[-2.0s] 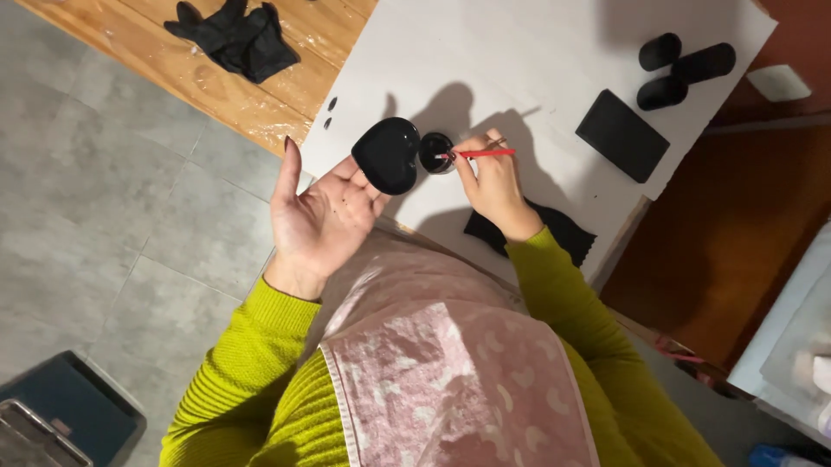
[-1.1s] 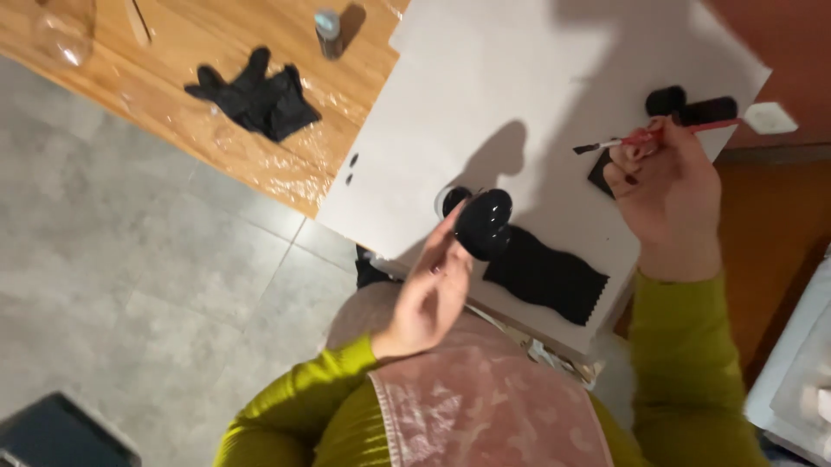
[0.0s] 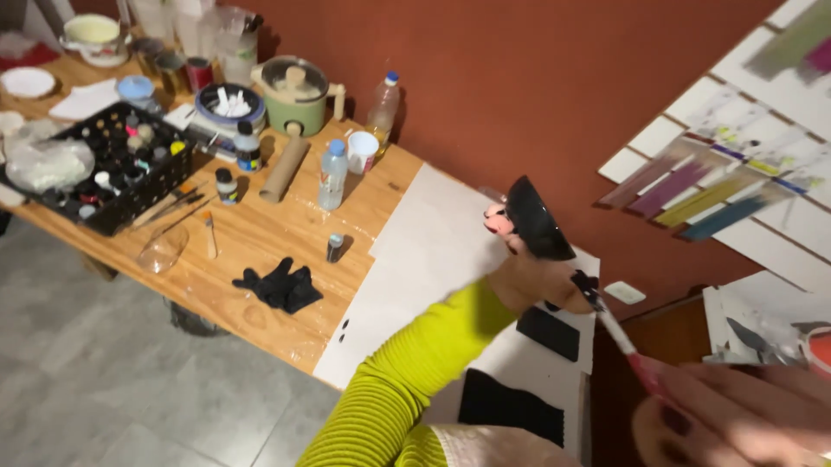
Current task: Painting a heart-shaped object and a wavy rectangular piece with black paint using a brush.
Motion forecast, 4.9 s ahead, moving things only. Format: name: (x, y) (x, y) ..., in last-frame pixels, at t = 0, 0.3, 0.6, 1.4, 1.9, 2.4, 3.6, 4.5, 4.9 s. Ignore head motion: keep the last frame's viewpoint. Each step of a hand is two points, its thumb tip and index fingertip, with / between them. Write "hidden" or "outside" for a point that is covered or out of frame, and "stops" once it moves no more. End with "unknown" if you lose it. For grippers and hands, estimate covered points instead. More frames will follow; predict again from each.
black heart-shaped dish: (538, 221) (534, 210) (547, 211) (601, 206) (640, 248) (653, 268) (663, 282) (666, 286) (672, 290)
red-handled paintbrush: (649, 376) (634, 389) (655, 383) outside (704, 421) (738, 403) (753, 430) (740, 437) (731, 436)
left hand: (587, 277)/(497, 222) (584, 257)/(516, 239) (593, 266)/(529, 243) (548, 240)/(581, 179) (547, 225)/(645, 240) (568, 233)/(665, 257) (587, 245)/(671, 269) (585, 249)/(674, 274) (591, 247)/(684, 274)
right hand: (753, 399)/(772, 397) (624, 388)/(635, 393) (644, 376)/(647, 380) (796, 356)/(805, 344) (685, 390)/(688, 381) (720, 388)/(713, 379) (736, 415)/(729, 400) (714, 414)/(712, 406) (714, 418)/(714, 410)

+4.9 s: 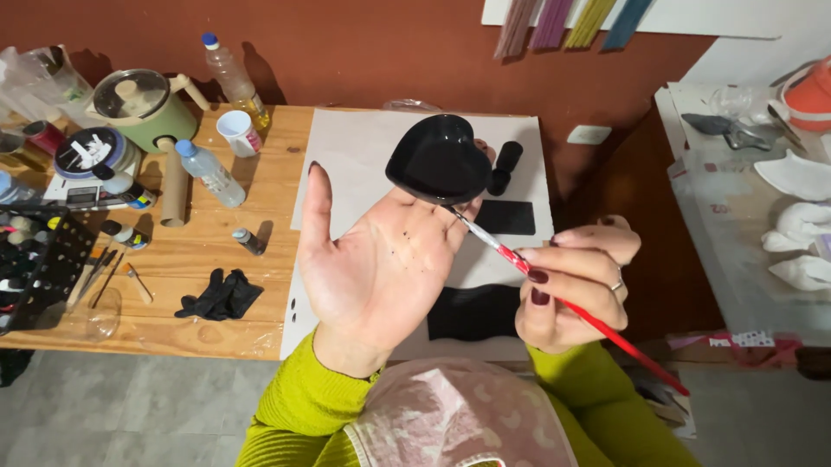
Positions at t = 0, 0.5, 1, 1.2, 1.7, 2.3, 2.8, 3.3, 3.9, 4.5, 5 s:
black heart-shaped dish: (439, 161) (447, 161) (446, 159) (446, 162) (449, 163) (450, 158) (437, 161) (418, 190) (408, 188) (407, 189) (410, 197)
red-handled paintbrush: (561, 297) (572, 302) (579, 308) (562, 310) (573, 322) (557, 322) (591, 316) (499, 204) (579, 143) (486, 252) (522, 227)
left hand: (309, 162)/(451, 133) (315, 162)/(460, 139) (318, 162)/(460, 135) (315, 163)/(461, 141) (318, 161)/(466, 140) (317, 160)/(464, 138) (311, 166)/(445, 132) (334, 203)/(416, 174) (326, 205)/(403, 180) (327, 210)/(403, 184) (322, 214)/(407, 190)
right hand: (535, 287)/(543, 274) (548, 293)/(554, 280) (561, 290)/(570, 279) (538, 296)/(541, 286) (552, 302)/(551, 289) (527, 306)/(533, 298) (553, 300)/(566, 295) (449, 222)/(477, 171) (537, 145)/(520, 142) (447, 213)/(447, 213) (474, 198)/(475, 204)

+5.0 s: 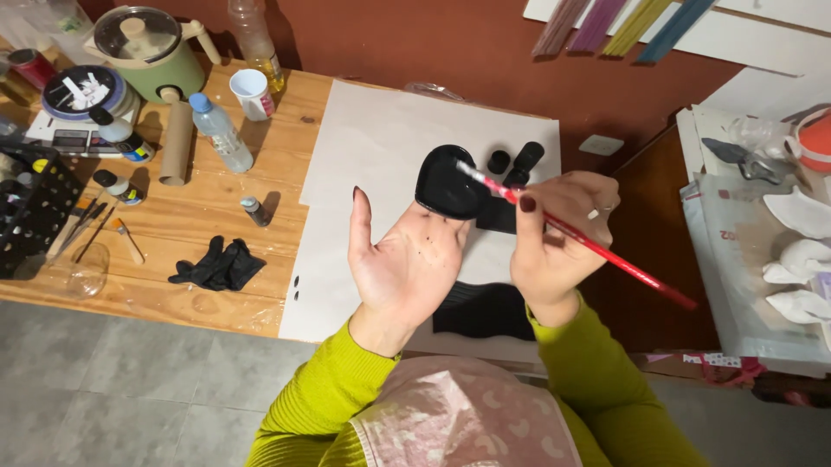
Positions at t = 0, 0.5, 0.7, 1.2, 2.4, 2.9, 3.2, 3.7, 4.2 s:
black heart-shaped dish: (451, 183) (459, 188) (462, 188) (462, 189) (465, 190) (467, 191) (465, 191) stops
red-handled paintbrush: (569, 230) (587, 215) (624, 204) (620, 192) (637, 182) (636, 188) (624, 208) (643, 208) (655, 200)
left hand: (353, 188)/(450, 175) (358, 189)/(460, 181) (358, 187)/(459, 176) (358, 188)/(465, 177) (361, 188)/(467, 175) (363, 188)/(470, 176) (361, 188)/(468, 175) (363, 193)/(463, 176) (357, 193)/(456, 176)
right hand: (522, 193)/(521, 199) (532, 188)/(529, 186) (542, 197)/(537, 198) (521, 176)/(515, 181) (516, 176)/(516, 181) (529, 174)/(527, 186) (520, 179)/(518, 183) (515, 219)/(514, 217) (556, 170)/(545, 163)

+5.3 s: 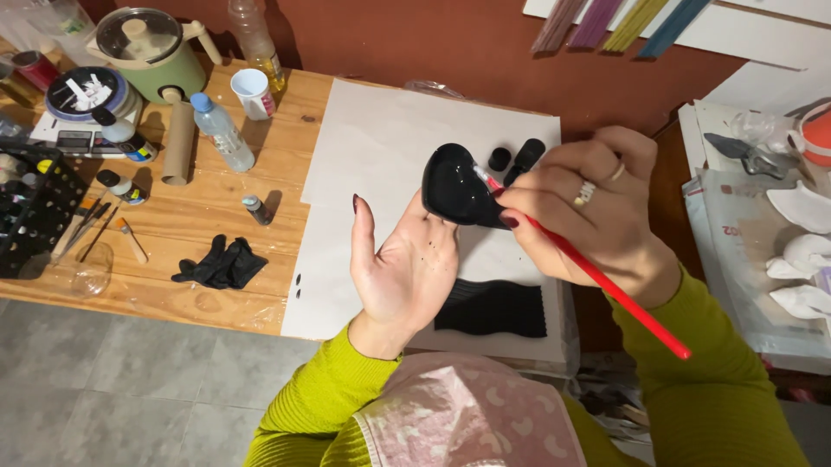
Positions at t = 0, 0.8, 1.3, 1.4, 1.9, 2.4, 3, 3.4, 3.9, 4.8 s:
black heart-shaped dish: (457, 185) (454, 185) (416, 216) (415, 240) (369, 272) (375, 285) (361, 284) (344, 298) (368, 291) (311, 250)
red-handled paintbrush: (571, 254) (615, 245) (664, 216) (627, 230) (633, 228) (629, 221) (640, 225) (593, 229) (578, 193) (163, 151)
left hand: (355, 195)/(455, 165) (354, 195)/(451, 169) (325, 218)/(421, 195) (324, 243)/(415, 217) (291, 285)/(367, 251) (304, 290)/(375, 263) (291, 294)/(362, 263) (271, 309)/(344, 273) (311, 322)/(361, 279) (314, 308)/(297, 229)
right hand: (514, 207)/(512, 200) (533, 209)/(530, 208) (648, 207)/(638, 202) (607, 223)/(596, 228) (599, 217)/(593, 211) (605, 219)/(594, 215) (625, 226)/(615, 222) (568, 234)/(558, 231) (576, 200)/(571, 209) (198, 201)/(223, 205)

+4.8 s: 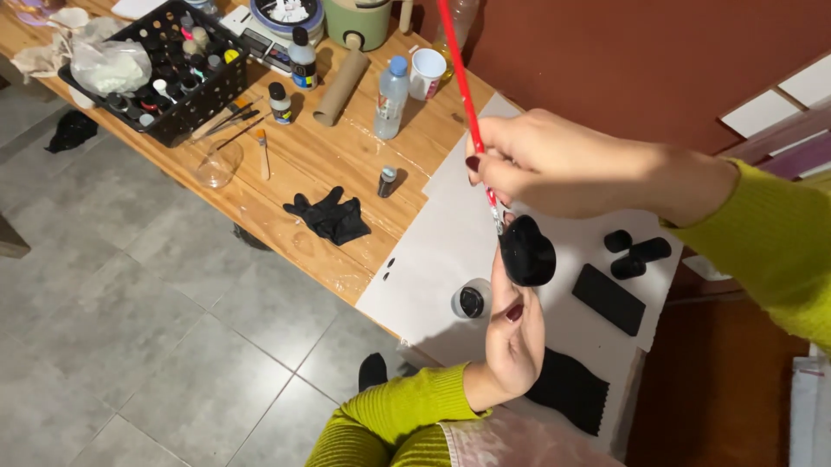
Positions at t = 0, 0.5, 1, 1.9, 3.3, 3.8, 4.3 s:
black heart-shaped dish: (527, 252) (531, 250) (537, 255) (541, 261) (529, 319) stops
red-handled paintbrush: (467, 104) (486, 101) (443, 137) (433, 156) (719, 370) (689, 390) (696, 391)
left hand: (516, 309)/(509, 225) (513, 307)/(513, 224) (522, 309)/(520, 228) (524, 312)/(521, 234) (467, 327)/(526, 296) (477, 334)/(532, 301) (481, 330)/(530, 293)
right hand: (473, 162)/(476, 173) (495, 136)/(495, 140) (469, 177)/(488, 178) (467, 203)/(487, 202) (660, 343)/(664, 333) (613, 349)/(621, 337) (608, 344)/(617, 333)

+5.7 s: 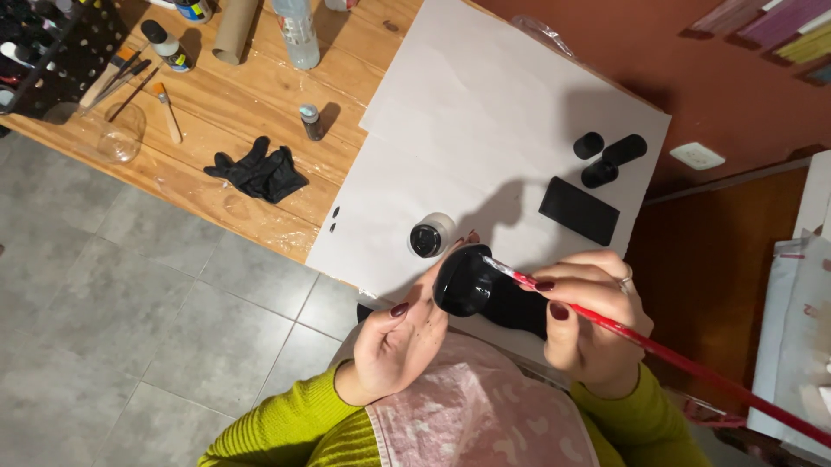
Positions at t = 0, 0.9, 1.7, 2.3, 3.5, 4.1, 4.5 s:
red-handled paintbrush: (649, 345) (634, 351) (633, 356) (577, 210) (540, 243) (628, 352) (606, 350)
left hand: (404, 306)/(464, 248) (403, 305)/(462, 247) (403, 309)/(463, 248) (405, 307)/(462, 248) (401, 302)/(453, 246) (393, 293)/(455, 238) (393, 295)/(455, 235)
right hand: (547, 297)/(556, 283) (537, 301)/(541, 289) (540, 304)/(545, 292) (500, 232)/(507, 228) (477, 265)/(477, 263) (501, 303)/(496, 295) (496, 318)/(488, 310)

